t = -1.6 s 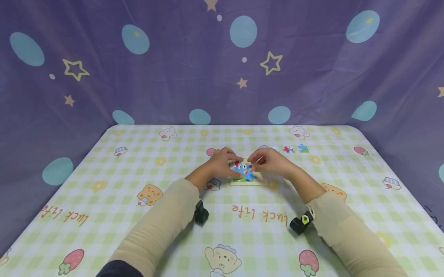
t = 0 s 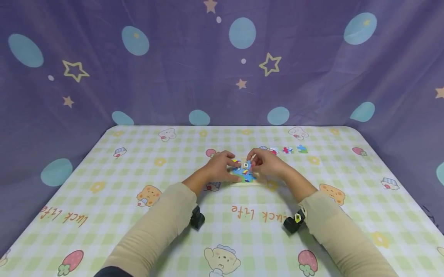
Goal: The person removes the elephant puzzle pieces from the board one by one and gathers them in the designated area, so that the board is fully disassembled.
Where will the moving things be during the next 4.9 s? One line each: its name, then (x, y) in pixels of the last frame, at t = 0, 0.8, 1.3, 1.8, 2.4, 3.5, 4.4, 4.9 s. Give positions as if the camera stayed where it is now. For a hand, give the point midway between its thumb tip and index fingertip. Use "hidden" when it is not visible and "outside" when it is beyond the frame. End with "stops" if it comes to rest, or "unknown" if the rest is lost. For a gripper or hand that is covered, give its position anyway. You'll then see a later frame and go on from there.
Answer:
blue puzzle piece with elephant eye and tusk: (247, 166) (260, 168) (272, 167) (285, 161) (292, 160) (294, 163) hidden hidden
right hand: (244, 166) (257, 164) (270, 162) (283, 158) (289, 157) (289, 154) (273, 156) (260, 159)

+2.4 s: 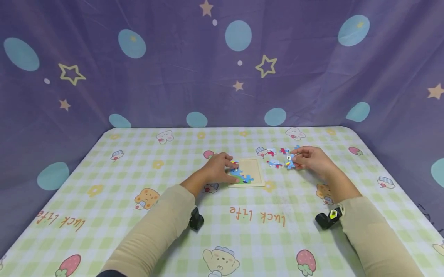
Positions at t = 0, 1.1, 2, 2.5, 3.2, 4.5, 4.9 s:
blue and green puzzle piece with dark spot: (247, 179) (247, 179) (247, 179) (247, 179) (247, 179) (245, 179) (254, 171)
right hand: (286, 157) (286, 154) (270, 156) (258, 160) (243, 169) (243, 178) (251, 171)

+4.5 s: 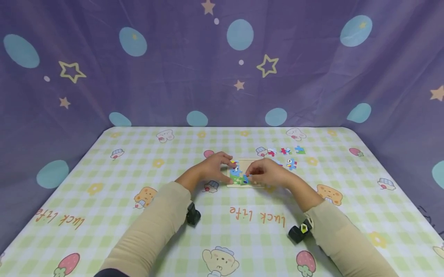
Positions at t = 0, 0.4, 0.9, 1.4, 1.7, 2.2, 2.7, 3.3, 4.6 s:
blue and green puzzle piece with dark spot: (246, 179) (255, 172) (266, 168) (284, 165) (294, 162) (304, 156) (307, 160) (306, 164) (308, 165)
right hand: (243, 178) (252, 171) (264, 168) (281, 164) (291, 160) (302, 156) (305, 159) stops

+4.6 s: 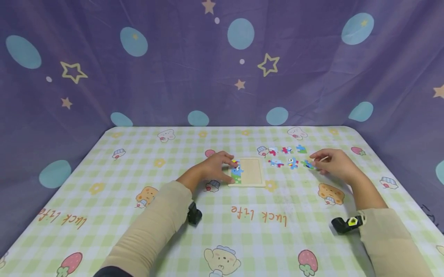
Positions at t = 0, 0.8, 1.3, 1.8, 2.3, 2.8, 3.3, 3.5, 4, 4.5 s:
puzzle piece with yellow and red patch: (236, 163) (236, 163) (236, 163) (236, 163) (236, 163) (235, 164) (236, 164) (236, 164) (236, 163) (246, 163)
right hand: (306, 161) (289, 158) (275, 160) (261, 160) (246, 164) (237, 168) (237, 168) (237, 168) (236, 166) (247, 165)

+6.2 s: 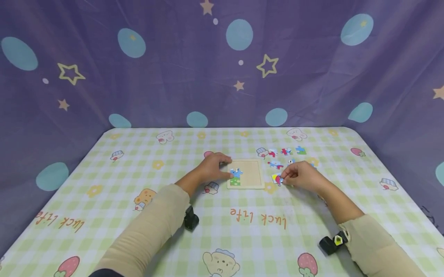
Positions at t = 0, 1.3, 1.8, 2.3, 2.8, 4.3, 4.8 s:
blue puzzle piece with small eye: (236, 173) (236, 173) (236, 173) (236, 173) (236, 174) (239, 167) (246, 168)
right hand: (278, 180) (263, 168) (250, 168) (238, 168) (235, 172) (239, 164) (246, 165)

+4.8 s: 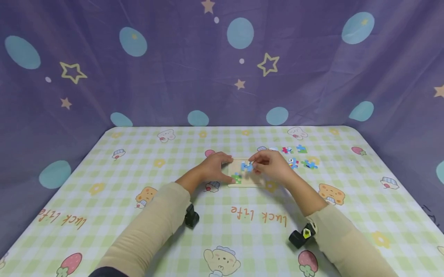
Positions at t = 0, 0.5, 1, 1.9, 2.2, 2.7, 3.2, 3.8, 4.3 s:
blue puzzle piece with small eye: (247, 166) (257, 168) (271, 167) (293, 174) (296, 176) stops
right hand: (246, 164) (257, 165) (272, 166) (292, 170) (295, 173) (296, 173) (291, 164) (276, 163) (264, 165)

